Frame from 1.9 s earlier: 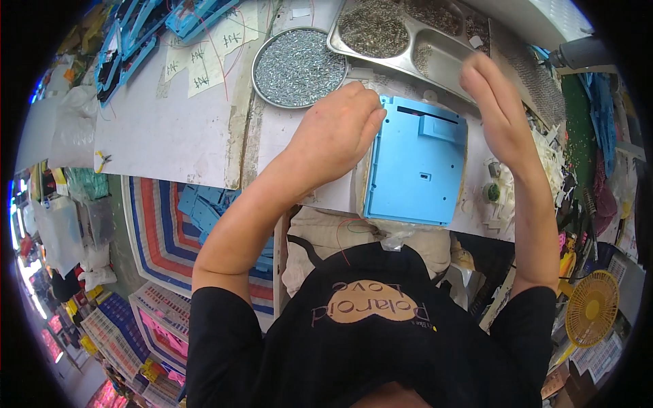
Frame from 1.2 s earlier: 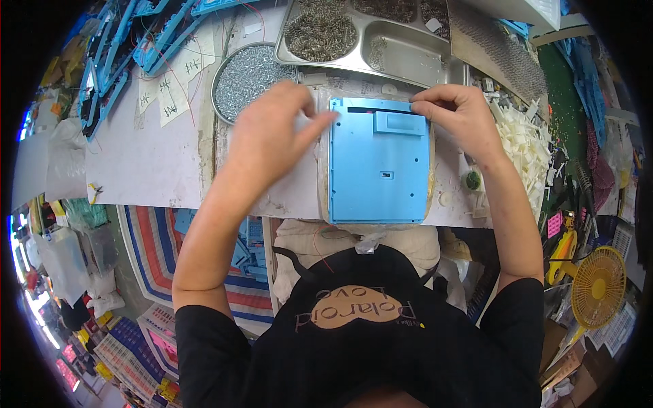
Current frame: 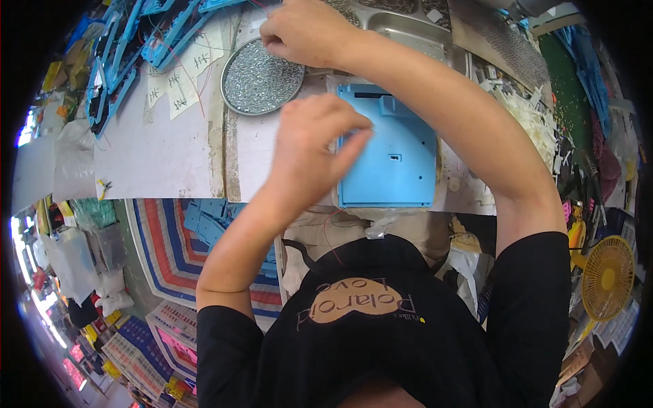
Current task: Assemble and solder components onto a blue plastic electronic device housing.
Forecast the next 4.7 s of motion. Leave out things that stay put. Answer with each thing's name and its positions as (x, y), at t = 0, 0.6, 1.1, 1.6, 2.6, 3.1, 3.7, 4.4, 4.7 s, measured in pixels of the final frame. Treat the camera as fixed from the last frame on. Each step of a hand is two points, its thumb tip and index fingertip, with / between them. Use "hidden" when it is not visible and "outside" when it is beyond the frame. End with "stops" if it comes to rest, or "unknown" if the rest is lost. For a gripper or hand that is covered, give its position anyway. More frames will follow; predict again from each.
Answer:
gray electric screwdriver: (533, 7) hidden hidden hidden (562, 209) (569, 231) (522, 286) (540, 169) (557, 140)
left hand: (360, 133)/(361, 127) (401, 148)/(406, 137) (259, 87)/(249, 88) (254, 69)/(244, 75) (406, 189)/(401, 185) (421, 203)/(415, 200) (388, 180)/(382, 176) (392, 180)/(389, 173) (391, 185)/(388, 176)
right hand: (273, 39)/(279, 37) (440, 166)/(442, 161) (425, 179)/(428, 157) unknown

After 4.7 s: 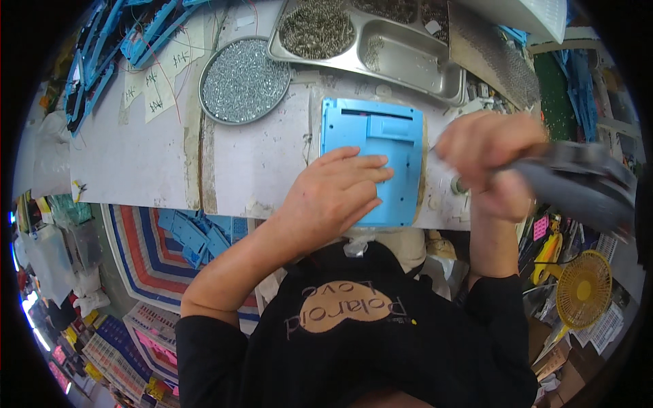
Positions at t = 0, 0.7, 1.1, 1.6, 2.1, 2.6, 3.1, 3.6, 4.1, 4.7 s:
gray electric screwdriver: (551, 180) (524, 87) (566, 122) (510, 222) (444, 34) (423, 27) (441, 75) (448, 186) (434, 220) (401, 275)
left hand: (375, 202)/(374, 194) (379, 200)/(379, 190) (376, 199)/(378, 190) (356, 190)/(352, 178) (253, 89)/(247, 85) (259, 86)/(249, 86) (284, 109)/(272, 108) (326, 165)/(317, 160) (287, 165)/(265, 177) (325, 204)/(320, 199)
right hand: (481, 171)/(488, 157) (463, 88)/(449, 79) (536, 143)/(498, 75) (478, 291)/(453, 204) (385, 47)/(346, 26) (317, 61)/(333, 61) (335, 106)/(342, 88) (427, 244)/(371, 146) (318, 242)/(332, 196) (351, 307)/(332, 223)

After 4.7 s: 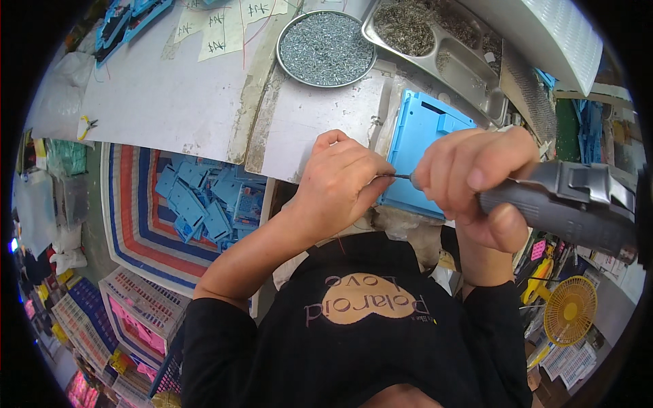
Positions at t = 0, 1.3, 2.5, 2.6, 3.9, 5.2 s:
closed blue plastic housing: (426, 151) (432, 157) (435, 157) (434, 158) (400, 113) hidden
gray electric screwdriver: (546, 202) (530, 94) (549, 174) (551, 178) (586, 231) (557, 59)
left hand: (384, 184)/(385, 176) (415, 178)/(430, 160) (423, 172)/(440, 155) (423, 172)/(439, 156) (340, 82)/(341, 45) unknown
right hand: (509, 232)/(481, 173) (464, 68)/(461, 62) (549, 172)/(543, 141) (547, 173)/(542, 141) (599, 250)/(605, 207) (515, 187)/(542, 161)

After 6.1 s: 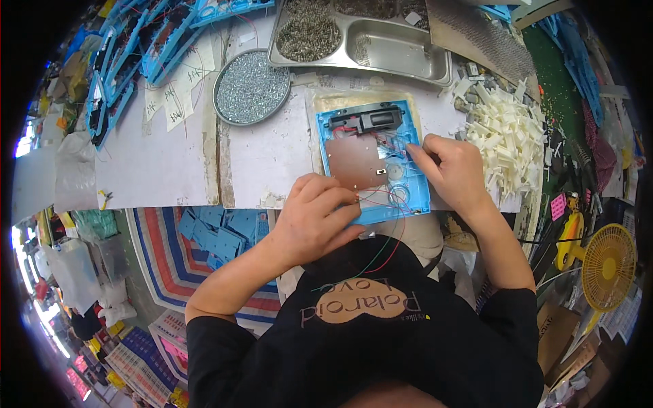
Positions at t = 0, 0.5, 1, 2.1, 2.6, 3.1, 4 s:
open blue housing with circuit board and wires: (371, 163) (367, 148) (366, 150) (370, 149) stops
left hand: (353, 230)/(358, 209) (339, 214)/(336, 198) (343, 215)/(339, 202) (349, 213)/(340, 203) (348, 211)/(340, 203) (348, 210)/(341, 203) (382, 180)/(379, 146)
right hand: (412, 147)/(429, 159) (405, 137)/(423, 146) (392, 142)/(389, 130) (394, 138)/(393, 131) (391, 135)/(391, 129) (401, 137)/(400, 129) (401, 147)/(400, 140)

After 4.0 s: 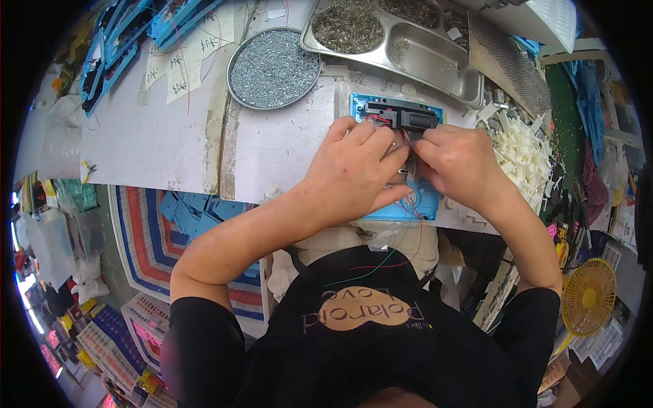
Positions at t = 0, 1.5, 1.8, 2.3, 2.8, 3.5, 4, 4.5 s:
left hand: (400, 192)/(404, 157) (389, 183)/(397, 167) (388, 182)/(398, 165) (398, 163)/(410, 141) (383, 147)/(391, 140) (399, 146)/(404, 136) (398, 147)/(401, 141) (388, 148)/(401, 137)
right hand: (423, 161)/(424, 154) (410, 148)/(414, 140) (414, 151)/(418, 142) (416, 150)/(419, 142) (414, 148)/(420, 144) stops

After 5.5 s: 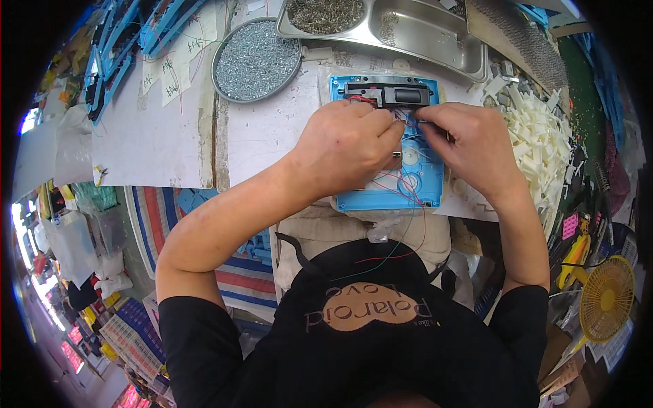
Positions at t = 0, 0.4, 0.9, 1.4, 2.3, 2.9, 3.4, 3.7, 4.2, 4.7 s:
left hand: (389, 150)/(404, 130) (383, 150)/(399, 127) (382, 153)/(402, 125) (382, 153)/(402, 126) (375, 145)/(394, 125) (383, 147)/(399, 125) (379, 147)/(397, 124) (379, 146)/(397, 123) (365, 176)/(389, 159) (374, 176)/(389, 160)
right hand: (426, 126)/(423, 118) (422, 129)/(419, 119) (416, 128)/(421, 121) (414, 125)/(422, 120) (420, 127)/(425, 123) (414, 119)/(417, 112) (425, 141)/(417, 121) (421, 137)/(420, 121) (440, 167)/(436, 151) (410, 154)/(408, 124)

